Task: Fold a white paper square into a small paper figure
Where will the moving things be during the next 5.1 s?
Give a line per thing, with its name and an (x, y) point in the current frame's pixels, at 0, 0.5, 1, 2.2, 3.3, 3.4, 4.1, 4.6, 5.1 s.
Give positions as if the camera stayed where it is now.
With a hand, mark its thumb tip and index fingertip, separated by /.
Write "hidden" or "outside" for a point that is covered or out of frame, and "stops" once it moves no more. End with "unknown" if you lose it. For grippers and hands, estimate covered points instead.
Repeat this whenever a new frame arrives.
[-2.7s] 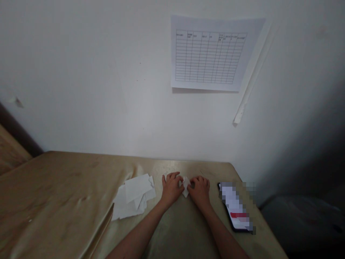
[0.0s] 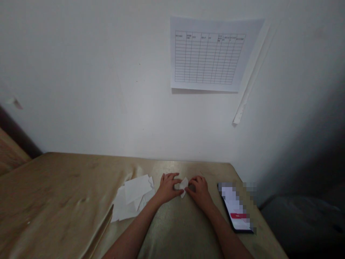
left hand: (182, 193)/(183, 183) (183, 199)/(183, 183) (183, 200)/(183, 183) (182, 183)/(184, 182) stops

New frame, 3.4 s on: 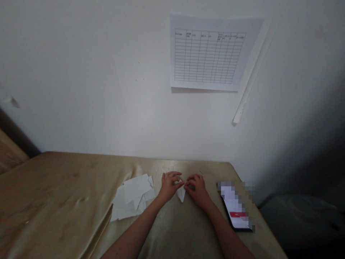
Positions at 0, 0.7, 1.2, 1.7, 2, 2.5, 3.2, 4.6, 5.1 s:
left hand: (183, 183)/(183, 184) (183, 181)/(182, 182) (182, 180)/(182, 180) (182, 181)/(182, 180) (182, 180)/(182, 180) (181, 178)/(183, 177) (180, 186)/(182, 183) (182, 189)/(181, 187) (182, 188)/(180, 187)

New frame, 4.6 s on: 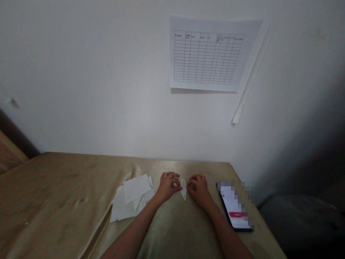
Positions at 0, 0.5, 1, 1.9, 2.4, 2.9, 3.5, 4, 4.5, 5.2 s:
right hand: (188, 187)/(187, 186) (187, 188)/(187, 187) (183, 192)/(186, 185) (182, 192)/(186, 185) (184, 198)/(186, 185) (187, 186)/(188, 182) (187, 184)/(186, 184) (187, 185)/(187, 185) (188, 183)/(187, 183) (186, 185)/(187, 185)

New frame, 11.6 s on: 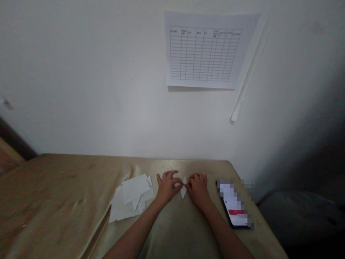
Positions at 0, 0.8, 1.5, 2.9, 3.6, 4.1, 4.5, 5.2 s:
small folded white paper: (184, 189) (184, 187) (183, 188) (183, 186) (182, 180) stops
left hand: (181, 187)/(182, 185) (181, 197)/(182, 188) (183, 197)/(184, 185) (182, 191)/(182, 182) (179, 185)/(180, 183) stops
right hand: (187, 184)/(187, 184) (188, 185)/(188, 184) (187, 185)/(188, 185) (188, 187)/(185, 184) (185, 188)/(182, 182) (185, 189)/(182, 180) (185, 187)/(183, 178) (186, 186)/(185, 175)

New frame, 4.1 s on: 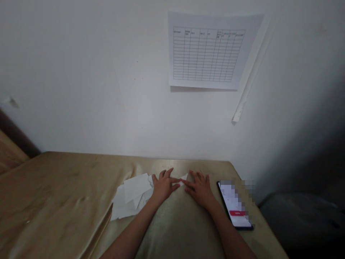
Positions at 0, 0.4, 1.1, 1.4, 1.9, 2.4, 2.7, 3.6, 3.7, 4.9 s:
right hand: (186, 189)/(183, 180) (186, 187)/(184, 178) (187, 186)/(186, 175) (186, 186)/(185, 175) (187, 182)/(186, 174) (187, 182)/(187, 174) (188, 181)/(188, 173) (188, 185)/(183, 182) (187, 186)/(184, 183) (186, 185)/(185, 186)

